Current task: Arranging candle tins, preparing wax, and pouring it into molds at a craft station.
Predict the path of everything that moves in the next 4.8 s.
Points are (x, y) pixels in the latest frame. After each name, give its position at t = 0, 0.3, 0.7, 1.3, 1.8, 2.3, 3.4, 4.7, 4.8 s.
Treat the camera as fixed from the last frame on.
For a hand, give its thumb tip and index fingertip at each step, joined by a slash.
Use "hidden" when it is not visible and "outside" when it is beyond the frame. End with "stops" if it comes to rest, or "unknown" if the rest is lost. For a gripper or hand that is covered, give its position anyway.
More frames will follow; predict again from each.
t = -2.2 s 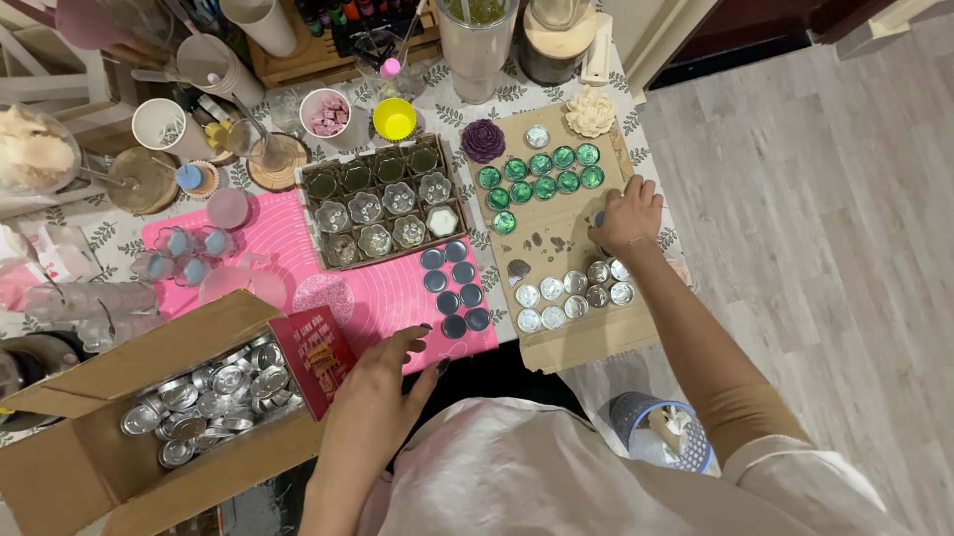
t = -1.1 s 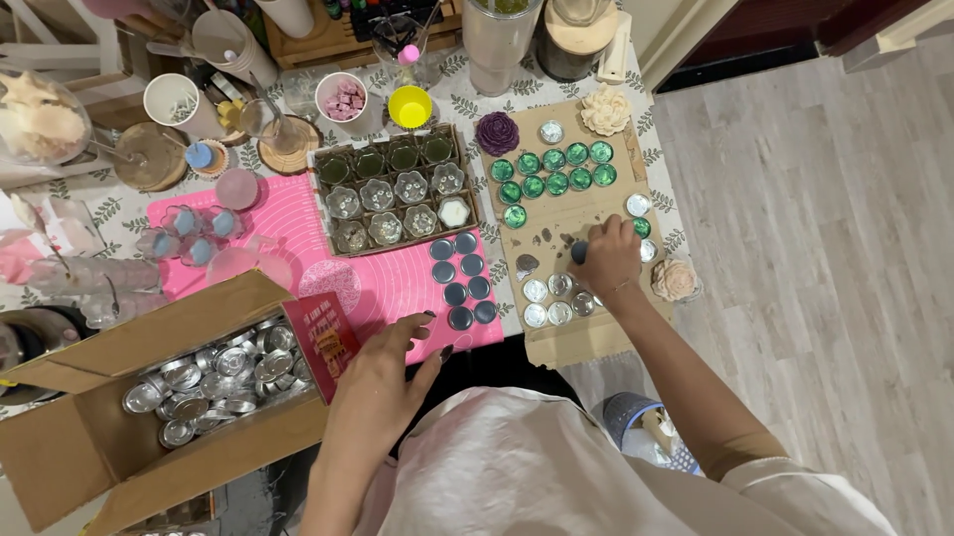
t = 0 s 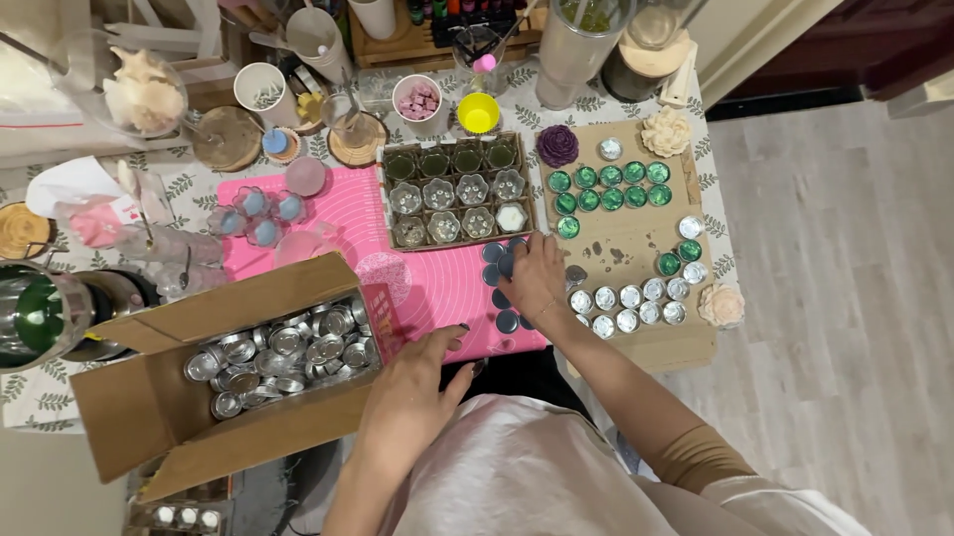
empty silver tealight tin: (690, 226) (690, 226) (690, 226) (690, 226) (690, 226) (690, 226) (642, 225) (574, 274) (574, 275)
left hand: (468, 367)/(453, 332) (468, 368)/(456, 329) (475, 360)/(464, 324) (519, 362)/(511, 320) (569, 366)/(558, 323) (590, 365)/(580, 323) (558, 378)/(540, 344) (326, 379)/(301, 351) (304, 396)/(282, 364)
right hand: (505, 281)/(520, 253) (513, 274)/(528, 246) (636, 279)/(647, 270) (694, 288)/(707, 270) (691, 298)/(705, 280) (734, 298)/(746, 285) (666, 224)/(672, 221) (586, 281)/(589, 272) (559, 284)/(558, 271)

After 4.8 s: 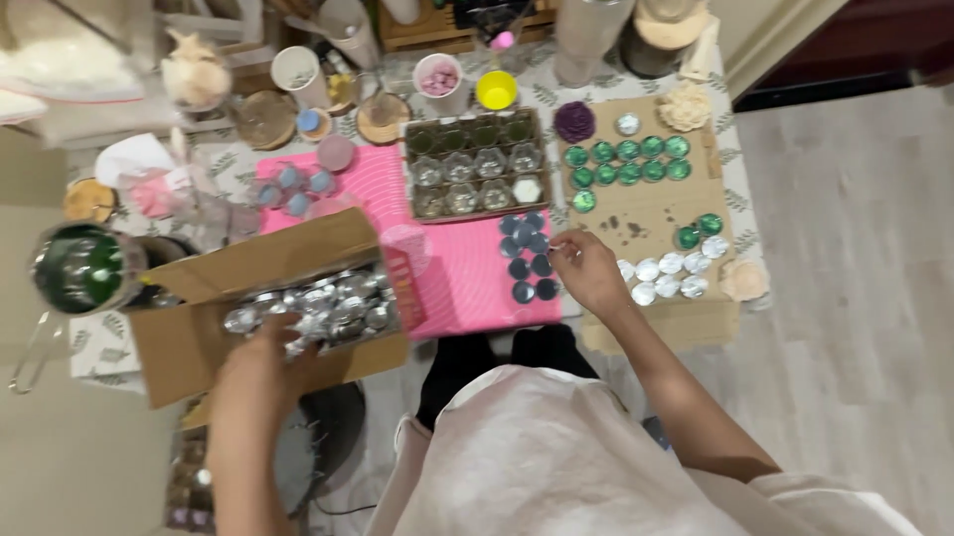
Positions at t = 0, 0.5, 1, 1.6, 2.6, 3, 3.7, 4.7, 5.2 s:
stack of silver tealight tins: hidden hidden (339, 300) (377, 312) (350, 296) (340, 291) (403, 304) (563, 345) (565, 334)
empty silver tealight tin: hidden hidden hidden hidden hidden (558, 241) (593, 231) (613, 230) (613, 230)
empty silver tealight tin: hidden hidden hidden hidden hidden hidden hidden (582, 328) (626, 235)
left hand: (311, 351)/(292, 321) (352, 302)/(357, 280) (343, 314)/(338, 287) (380, 311)/(393, 291) (330, 293)/(348, 271) (322, 288)/(345, 260) (380, 302)/(403, 270) (557, 327)/(577, 341) (561, 312)/(584, 319)
right hand: (558, 255)/(558, 244) (459, 269)/(462, 258) (523, 291)/(525, 284) (410, 304)/(390, 277) (486, 265)/(485, 256) (558, 255)/(560, 248) (605, 235)/(613, 221) (584, 328)/(564, 323) (631, 230)/(633, 230)

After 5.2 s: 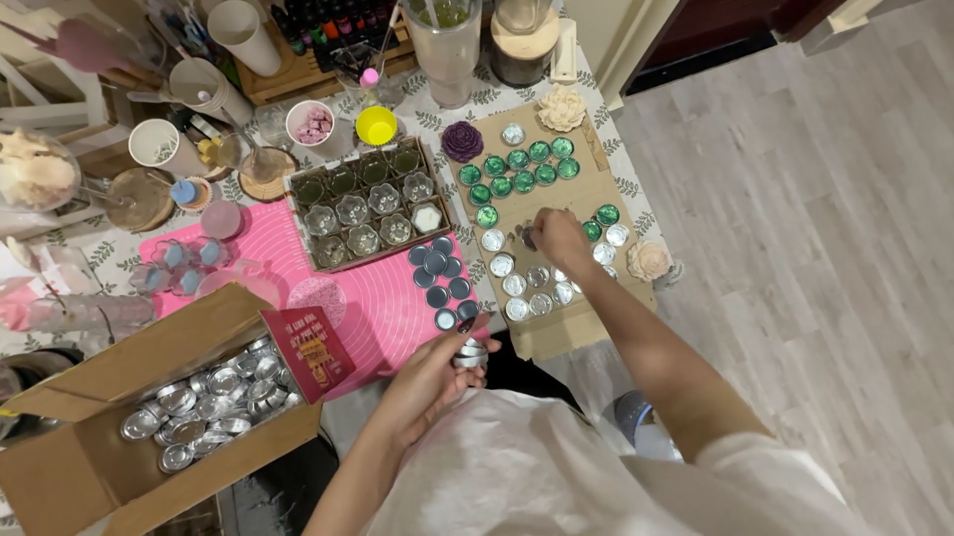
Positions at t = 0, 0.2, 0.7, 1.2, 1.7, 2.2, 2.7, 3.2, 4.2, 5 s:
stack of silver tealight tins: (470, 353) (457, 360) (449, 351) (463, 350) (471, 350) (466, 354) (444, 358) (466, 347) (443, 341) hidden
empty silver tealight tin: hidden hidden hidden hidden (476, 332) (530, 281) (541, 254) (526, 253) stops
left hand: (460, 332)/(487, 332) (446, 340)/(469, 320) (442, 322)/(471, 318) (457, 317)/(480, 335) (463, 322)/(482, 335) (462, 321)/(470, 313) (437, 323)/(457, 325) (454, 312)/(474, 316) (442, 328)/(446, 312) (436, 309)/(460, 304)
right hand: (536, 228)/(538, 227) (530, 230)/(536, 227) (517, 268)/(507, 256) (484, 342)/(469, 323) (488, 336)/(480, 326) (539, 277)/(538, 270) (546, 249)/(550, 242) (503, 313)/(493, 293) (550, 241)/(548, 237) (501, 300)/(494, 282)

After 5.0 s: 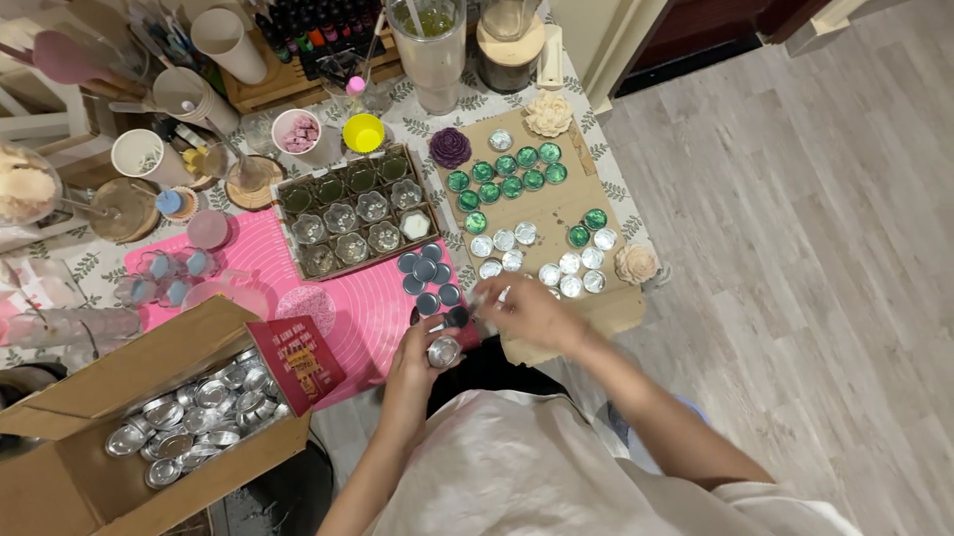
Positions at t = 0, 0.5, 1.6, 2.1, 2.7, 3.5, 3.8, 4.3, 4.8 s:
empty silver tealight tin: (443, 351) (477, 339) (530, 255) stops
empty silver tealight tin: hidden hidden hidden hidden (262, 366) (377, 376) (545, 240) (546, 226) (539, 221)
left hand: (417, 324)/(442, 318) (435, 311)/(461, 307) (394, 335)/(402, 304) (218, 419)/(228, 381) (256, 381)/(257, 361) (300, 442)/(279, 406) (258, 392)/(242, 385) (278, 355)/(265, 357) (284, 346)/(282, 359)
right hand: (483, 313)/(476, 295) (487, 332)/(485, 328) (543, 246)/(543, 244) (505, 258)/(510, 249) (493, 305)/(496, 295) (375, 374)/(350, 368) (551, 238)/(556, 224) (552, 218)/(550, 213) (553, 205)/(558, 197)

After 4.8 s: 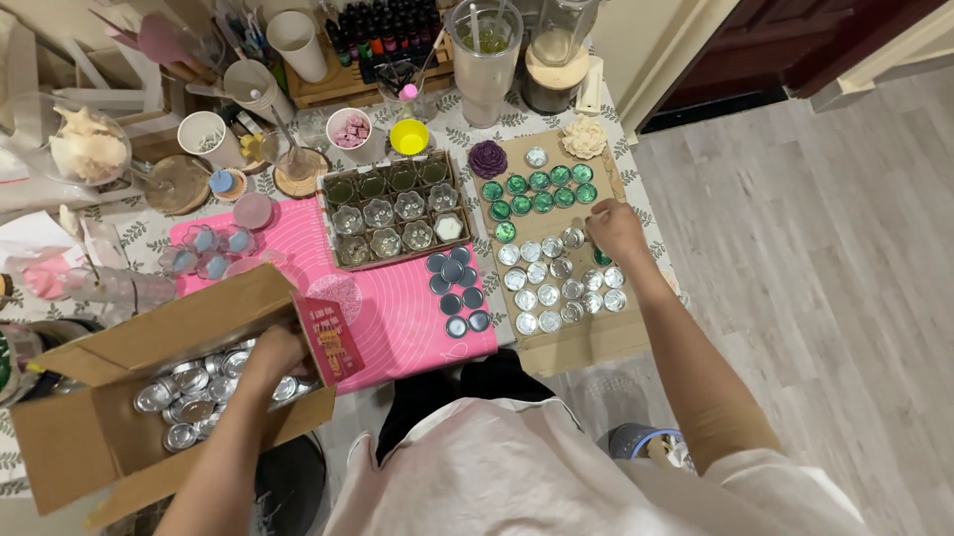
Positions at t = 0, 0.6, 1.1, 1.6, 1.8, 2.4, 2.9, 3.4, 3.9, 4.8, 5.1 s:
stack of silver tealight tins: hidden hidden (248, 351) (310, 327) (379, 311) (477, 324) (477, 327) (473, 331) stops
empty silver tealight tin: hidden hidden hidden hidden hidden (485, 319) (581, 257) (622, 218) (591, 240) (586, 248) (588, 250)
left hand: (314, 331)/(310, 344) (263, 383)/(267, 393) (231, 366)/(235, 364) (308, 345)/(290, 340) (373, 335)/(345, 278) (450, 300)/(478, 303) (469, 298)/(488, 298) (462, 302)/(480, 302) (467, 300)/(486, 300) (464, 305)/(483, 304) (463, 306)/(481, 304)
right hand: (591, 220)/(596, 213) (538, 298)/(538, 286) (276, 367)/(255, 311) (319, 341)/(305, 304) (390, 322)/(377, 288) (473, 345)/(468, 309) (593, 246)/(568, 241) (627, 212)/(629, 205) (597, 236)/(596, 229) (593, 244)/(595, 235) (596, 245)/(594, 243)

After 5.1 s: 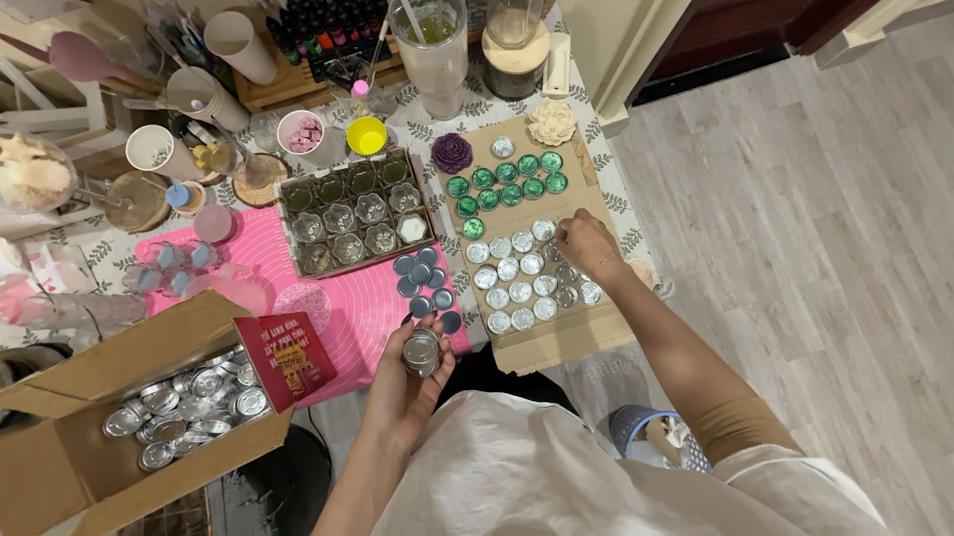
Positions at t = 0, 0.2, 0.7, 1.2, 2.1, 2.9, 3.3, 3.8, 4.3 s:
stack of silver tealight tins: (422, 351) (423, 353) (424, 353) (428, 353) (453, 352) (470, 371) (469, 359) (468, 348) (456, 353)
empty silver tealight tin: hidden hidden hidden hidden hidden (478, 354) (489, 316) (541, 235) (564, 227)
left hand: (410, 325)/(431, 320) (412, 325)/(433, 320) (414, 322)/(438, 320) (416, 322)/(440, 320) (442, 318)/(462, 314) (475, 338)/(491, 350) (471, 326)/(484, 337) (467, 315)/(488, 319) (455, 322)/(474, 324)
right hand: (562, 245)/(560, 243) (563, 240)/(559, 232) (558, 249)/(548, 240) (558, 252)/(546, 242) (464, 345)/(459, 324) (488, 349)/(477, 337) (490, 325)/(487, 305) (548, 241)/(547, 222) (568, 221)/(568, 215)

